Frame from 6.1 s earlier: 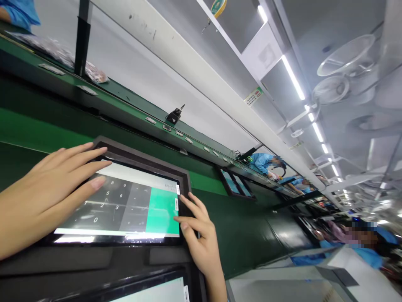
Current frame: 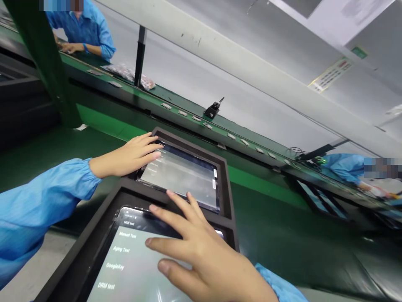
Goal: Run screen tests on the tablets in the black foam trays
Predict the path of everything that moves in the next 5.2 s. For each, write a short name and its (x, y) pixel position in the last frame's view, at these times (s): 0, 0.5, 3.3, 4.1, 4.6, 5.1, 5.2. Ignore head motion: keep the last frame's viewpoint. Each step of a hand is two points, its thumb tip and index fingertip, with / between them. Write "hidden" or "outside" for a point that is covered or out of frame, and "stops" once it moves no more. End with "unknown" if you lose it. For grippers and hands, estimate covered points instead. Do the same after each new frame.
left hand: (158, 154)/(162, 146) (155, 151)/(161, 146) (173, 164)/(170, 159) (171, 155)/(169, 152) (170, 154)/(168, 153) (170, 151)/(168, 153) (171, 149)/(169, 151)
right hand: (163, 263)/(149, 245) (160, 261)/(155, 250) (256, 180)/(247, 177) (176, 192)/(173, 183) (209, 191)/(198, 190) (203, 182)/(194, 183) (206, 169)/(203, 167)

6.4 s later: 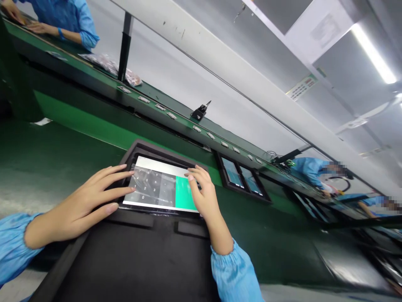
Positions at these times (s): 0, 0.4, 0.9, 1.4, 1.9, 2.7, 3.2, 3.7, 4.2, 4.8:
left hand: (113, 201)/(134, 189) (116, 197)/(135, 187) (132, 188)/(144, 175) (130, 184)/(141, 169) (136, 186)/(144, 175) (137, 184)/(145, 163) (137, 186)/(145, 170) (130, 183)/(145, 179) stops
right hand: (190, 177)/(184, 177) (200, 180)/(208, 168) (182, 186)/(175, 176) (195, 196)/(209, 177) (194, 198)/(210, 175) (195, 191)/(213, 173) (196, 189)/(213, 172) (149, 223)/(145, 208) (175, 211)/(166, 206) (160, 224)/(150, 204)

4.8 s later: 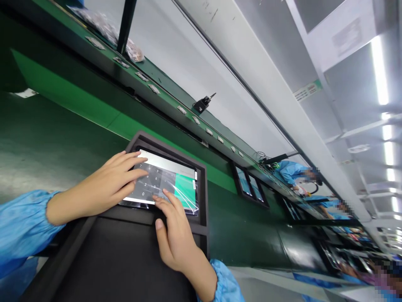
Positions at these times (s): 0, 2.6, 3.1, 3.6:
black foam tray with one tablet: (150, 225) (192, 219) (208, 196) (227, 171)
right hand: (160, 222)/(153, 204) (241, 280)/(237, 274) unknown

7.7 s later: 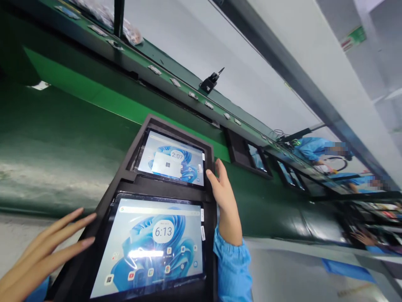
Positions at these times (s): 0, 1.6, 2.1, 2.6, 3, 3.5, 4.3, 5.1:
right hand: (207, 170)/(215, 158) (211, 192)/(212, 180) (200, 170)/(213, 155) (201, 171)/(214, 153) (206, 160)/(205, 152) (188, 165)/(181, 158) (204, 170)/(214, 158) (201, 171)/(214, 156)

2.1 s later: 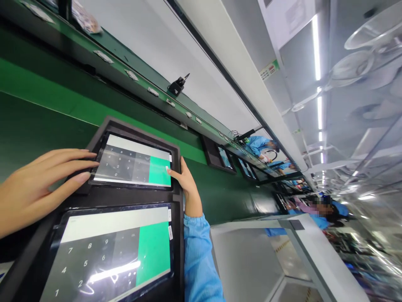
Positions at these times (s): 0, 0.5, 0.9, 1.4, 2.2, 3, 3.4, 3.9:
right hand: (166, 170)/(179, 154) (167, 170)/(180, 152) (171, 160)/(171, 152) (153, 166)/(146, 159) (171, 169)/(181, 157) (168, 170)/(180, 155) stops

